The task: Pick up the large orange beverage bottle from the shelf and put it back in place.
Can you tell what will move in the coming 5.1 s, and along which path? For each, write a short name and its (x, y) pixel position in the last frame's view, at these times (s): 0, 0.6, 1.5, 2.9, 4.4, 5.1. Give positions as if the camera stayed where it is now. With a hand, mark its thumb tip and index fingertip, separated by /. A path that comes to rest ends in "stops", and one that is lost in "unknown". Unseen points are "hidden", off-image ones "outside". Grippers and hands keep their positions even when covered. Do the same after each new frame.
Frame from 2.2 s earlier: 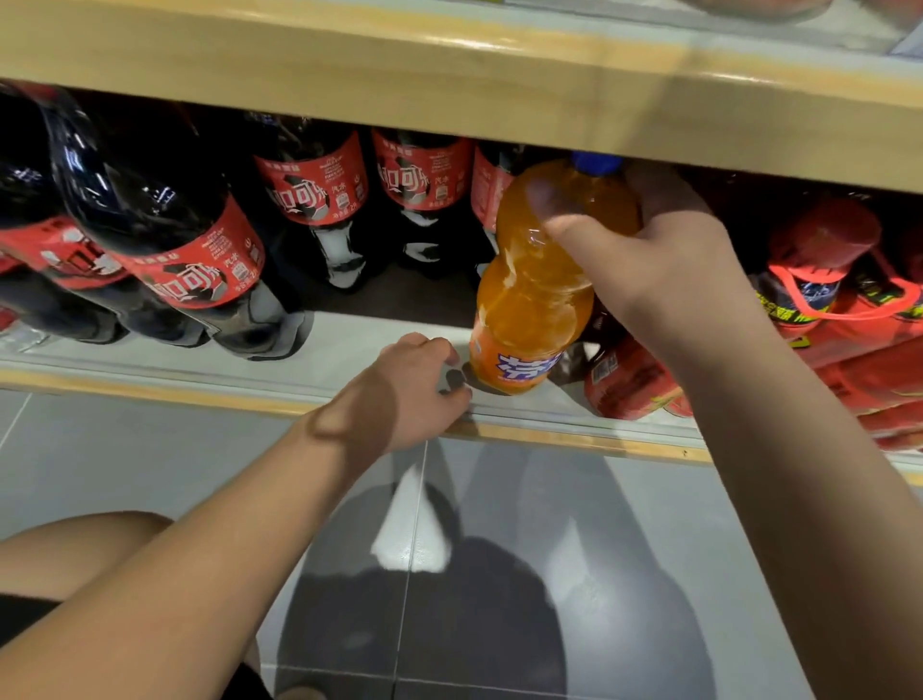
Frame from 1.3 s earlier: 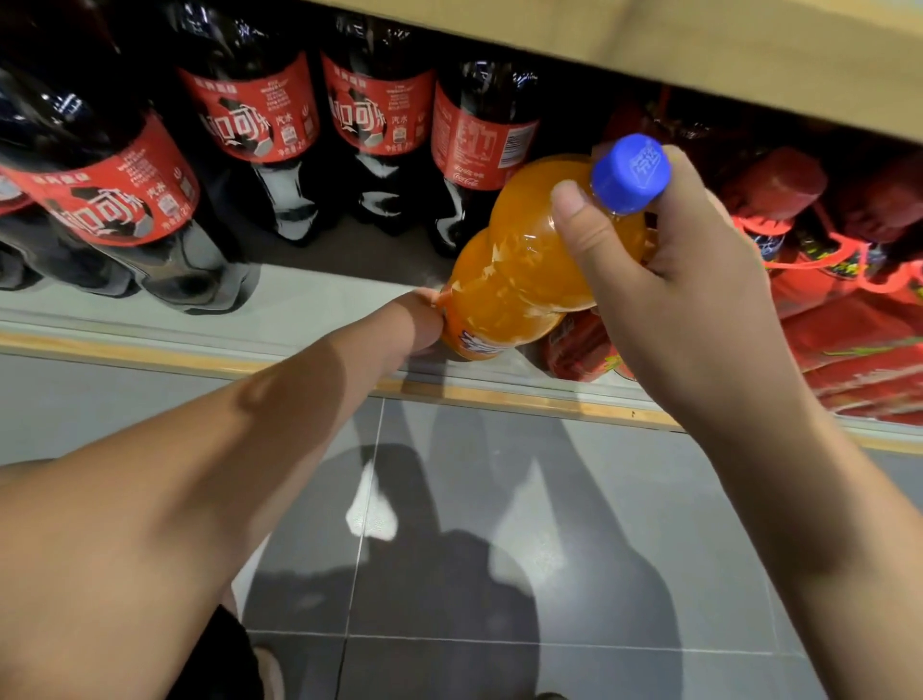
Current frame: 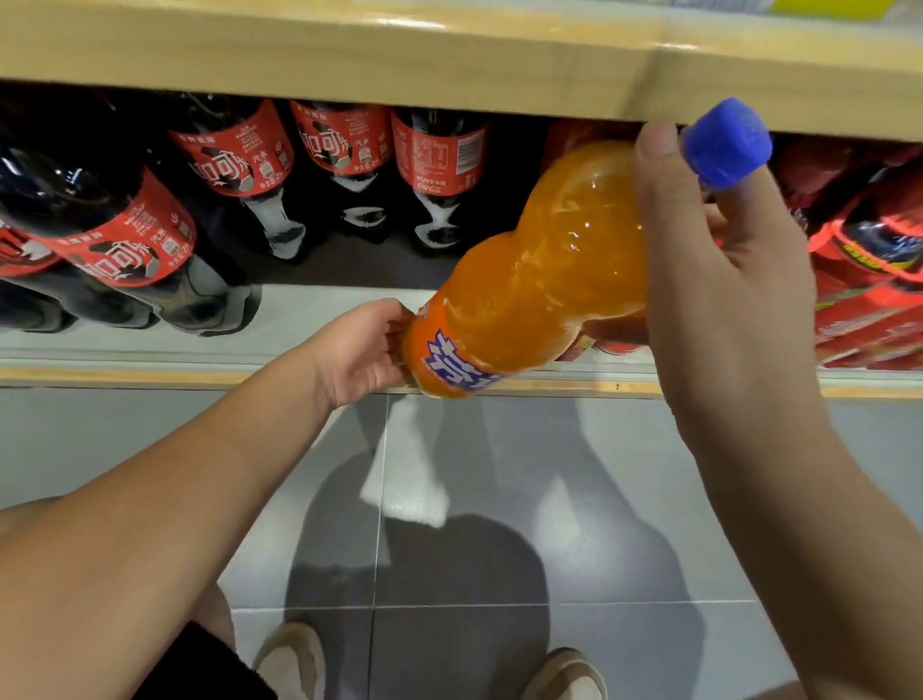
left hand: (411, 324)/(432, 334) (349, 241)/(391, 291) unknown

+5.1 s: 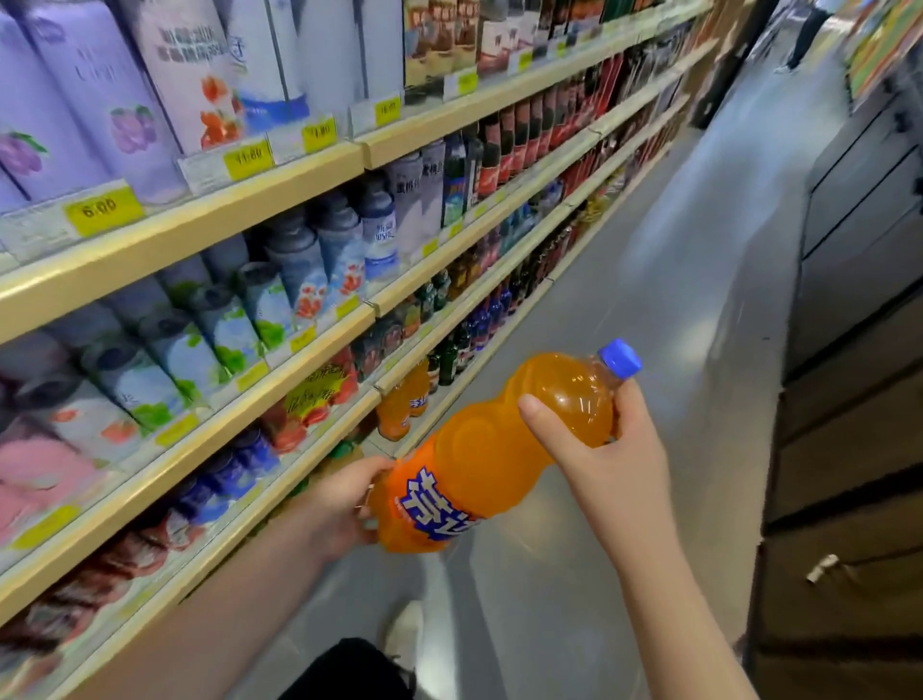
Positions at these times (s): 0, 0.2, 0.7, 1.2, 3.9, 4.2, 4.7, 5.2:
large orange soda bottle with blue cap: (490, 453) (490, 380) (480, 277) (471, 276) (388, 428) (384, 430) (374, 431) (370, 427)
left hand: (404, 465)/(404, 474) (408, 409)/(411, 420) (405, 331)/(413, 341) (416, 367)/(424, 364) (376, 447)/(378, 447) (372, 450)/(371, 449) (368, 450)/(366, 451) (373, 442)/(365, 445)
right hand: (533, 401)/(571, 364) (520, 329)/(556, 295) (502, 218)/(511, 201) (490, 227)/(472, 200) (393, 439)/(388, 409) (389, 443)/(382, 412) (377, 444)/(369, 414) (366, 433)/(360, 403)

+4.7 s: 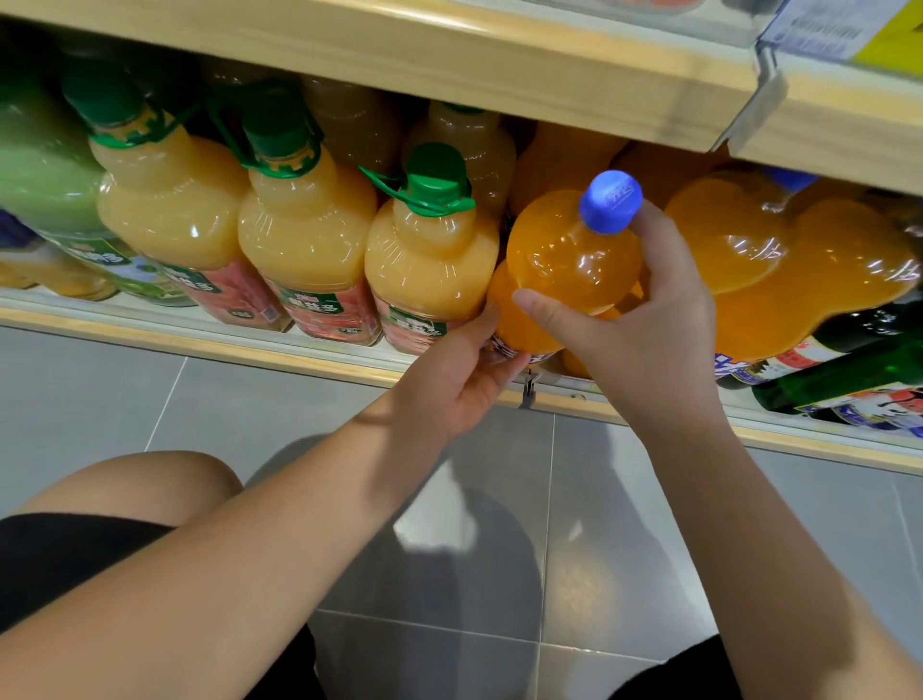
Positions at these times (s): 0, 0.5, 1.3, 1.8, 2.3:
large orange soda bottle with blue cap: (560, 268) (564, 247) (566, 239) (570, 246) (579, 246)
left hand: (502, 305)/(501, 310) (528, 304)/(513, 296) (532, 300)/(527, 304) (532, 306)/(527, 298) (546, 306)/(539, 319)
right hand: (524, 292)/(605, 203) (537, 239)/(618, 155) (549, 231)/(634, 147) (557, 238)/(644, 146) (578, 268)/(667, 184)

